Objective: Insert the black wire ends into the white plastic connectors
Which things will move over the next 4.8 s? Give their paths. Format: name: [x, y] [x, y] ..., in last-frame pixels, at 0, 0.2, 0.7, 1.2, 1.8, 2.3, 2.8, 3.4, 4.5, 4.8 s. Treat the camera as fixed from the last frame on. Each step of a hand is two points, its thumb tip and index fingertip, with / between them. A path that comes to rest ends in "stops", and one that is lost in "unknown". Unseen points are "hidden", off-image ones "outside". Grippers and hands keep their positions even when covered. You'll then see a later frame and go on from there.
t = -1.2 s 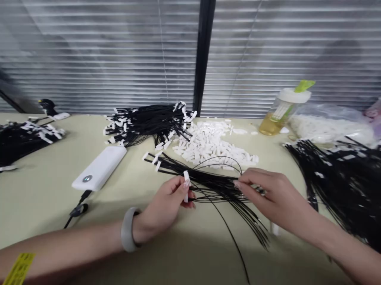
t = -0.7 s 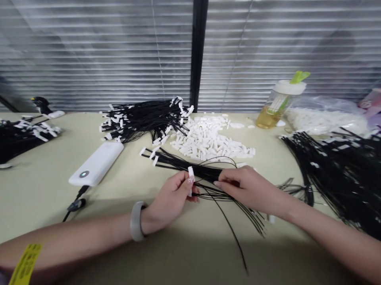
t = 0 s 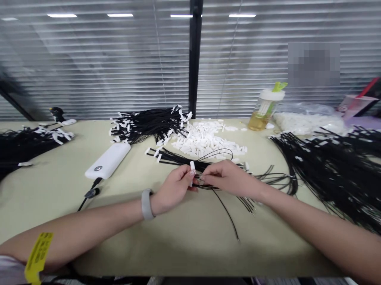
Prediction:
white plastic connector: [192, 173] [195, 181] [193, 188] [194, 191] [196, 193] [196, 192] [194, 190] [195, 191] [191, 187] [188, 184]
bunch of thin black wires: [220, 184] [223, 195] [224, 208] [223, 210] [224, 210] [222, 207] [222, 206] [222, 206] [220, 199] [225, 190]
left hand: [198, 171]/[195, 180] [200, 179]/[197, 189] [198, 188]/[194, 197] [200, 191]/[195, 200] [199, 192]/[192, 202] [200, 192]/[196, 202] [199, 189]/[193, 198] [198, 192]/[194, 201] [197, 183]/[193, 195] [193, 178]/[192, 189]
right hand: [203, 179]/[207, 188] [203, 183]/[212, 196] [203, 192]/[209, 206] [205, 199]/[211, 210] [206, 199]/[217, 212] [208, 200]/[214, 210] [209, 198]/[211, 207] [208, 199]/[214, 212] [226, 186]/[229, 191] [305, 133]/[302, 117]

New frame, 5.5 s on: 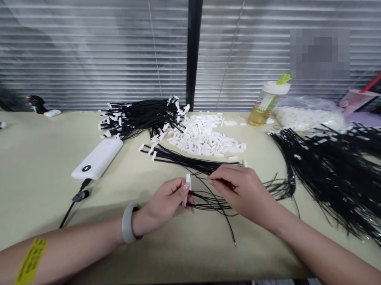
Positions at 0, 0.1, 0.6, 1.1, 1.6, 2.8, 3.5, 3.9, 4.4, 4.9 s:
white plastic connector: [187, 189] [189, 189] [192, 192] [193, 194] [196, 192] [193, 187] [189, 183] [186, 180] [191, 184] [194, 186]
bunch of thin black wires: [221, 202] [222, 202] [223, 207] [224, 211] [225, 211] [222, 204] [218, 196] [218, 190] [221, 195] [221, 199]
left hand: [193, 184]/[188, 196] [194, 186]/[190, 197] [197, 190]/[194, 201] [198, 190]/[195, 202] [202, 192]/[196, 203] [199, 185]/[196, 194] [194, 179]/[193, 188] [191, 175]/[189, 186] [198, 181]/[195, 191] [201, 185]/[197, 195]
right hand: [215, 181]/[208, 185] [212, 181]/[206, 184] [212, 183]/[207, 186] [214, 186]/[208, 187] [215, 184]/[209, 185] [220, 179]/[214, 176] [224, 187]/[226, 193] [235, 184]/[248, 196] [211, 192]/[213, 202] [210, 193]/[214, 197]

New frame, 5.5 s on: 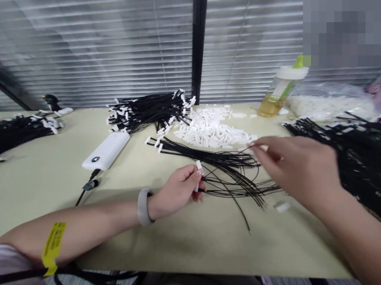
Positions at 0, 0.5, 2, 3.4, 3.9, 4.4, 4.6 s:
white plastic connector: [198, 174] [198, 174] [199, 174] [208, 186] [209, 191] [185, 164] [189, 166]
bunch of thin black wires: [232, 188] [235, 187] [236, 189] [234, 202] [234, 206] [224, 170] [227, 178]
left hand: [205, 171]/[201, 183] [202, 170]/[200, 181] [204, 171]/[200, 182] [208, 188]/[207, 200] [209, 194]/[208, 204] [188, 160]/[190, 170] [193, 162]/[194, 171]
right hand: [256, 151]/[254, 149] [264, 144]/[263, 147] [327, 118]/[333, 97] [226, 179]/[223, 185] [226, 187]/[219, 191] [245, 156]/[258, 168] [233, 180]/[251, 191]

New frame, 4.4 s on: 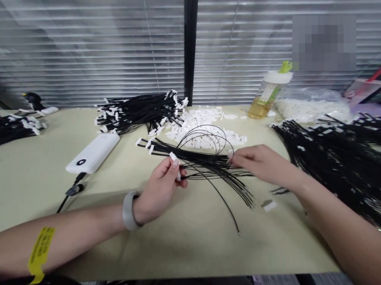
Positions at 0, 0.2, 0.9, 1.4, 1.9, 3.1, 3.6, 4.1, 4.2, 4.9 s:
white plastic connector: [176, 165] [179, 167] [189, 173] [188, 171] [185, 169] [192, 174] [196, 179] [198, 182] [198, 182] [199, 186]
bunch of thin black wires: [214, 171] [217, 178] [220, 189] [219, 188] [223, 178] [229, 191] [224, 200] [224, 204] [224, 204] [224, 207]
left hand: [179, 161]/[181, 171] [183, 163]/[184, 173] [194, 172]/[192, 181] [194, 171]/[192, 182] [190, 167]/[188, 177] [195, 174]/[194, 186] [199, 181]/[196, 193] [200, 185]/[197, 197] [200, 186]/[197, 198] [200, 189]/[197, 202]
right hand: [234, 156]/[246, 168] [222, 180]/[240, 191] [209, 181]/[227, 192] [217, 183]/[215, 191] [287, 137]/[286, 134] unknown

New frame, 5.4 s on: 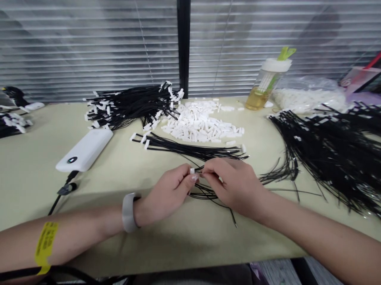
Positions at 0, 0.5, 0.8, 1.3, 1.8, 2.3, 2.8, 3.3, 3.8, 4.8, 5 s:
white plastic connector: [193, 174] [192, 175] [193, 177] [193, 176] [180, 168] [178, 165] [172, 161] [172, 161] [177, 166] [187, 172] [190, 174]
bunch of thin black wires: [219, 194] [219, 194] [219, 195] [219, 195] [213, 178] [211, 179] [207, 170] [208, 166] [210, 174] [216, 189] [217, 192]
left hand: [196, 173]/[191, 185] [196, 175]/[191, 188] [196, 179]/[191, 190] [197, 175]/[192, 187] [184, 158]/[188, 169] [182, 156]/[185, 168] [174, 150]/[180, 160] [174, 149]/[180, 160] [179, 153]/[185, 165] [189, 163]/[193, 178] [191, 167]/[195, 181]
right hand: [209, 171]/[208, 174] [215, 174]/[214, 174] [214, 175]/[215, 177] [210, 173]/[207, 176] [205, 181]/[211, 185] [211, 169]/[215, 172] [216, 166]/[225, 166] [230, 158]/[230, 161] [219, 178]/[222, 187] [213, 170]/[209, 175] [212, 173]/[208, 179]

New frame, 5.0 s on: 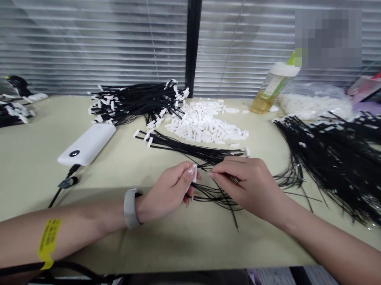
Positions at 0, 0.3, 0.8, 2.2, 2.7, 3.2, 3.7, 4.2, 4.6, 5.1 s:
white plastic connector: [194, 174] [195, 175] [191, 169] [189, 167] [189, 167] [184, 168] [186, 171] stops
bunch of thin black wires: [221, 194] [222, 194] [217, 185] [219, 185] [219, 186] [219, 180] [217, 185] stops
left hand: [196, 167]/[198, 182] [198, 169]/[198, 184] [196, 165]/[194, 179] [192, 165]/[192, 175] [192, 166]/[192, 176] [187, 155]/[190, 170] [190, 160]/[191, 174] [191, 161]/[193, 176] stops
right hand: [217, 174]/[212, 180] [217, 174]/[210, 176] [215, 174]/[213, 171] [202, 194]/[212, 204] [202, 192]/[204, 200] [333, 115]/[305, 104] [215, 175]/[211, 176] [215, 175]/[213, 179] stops

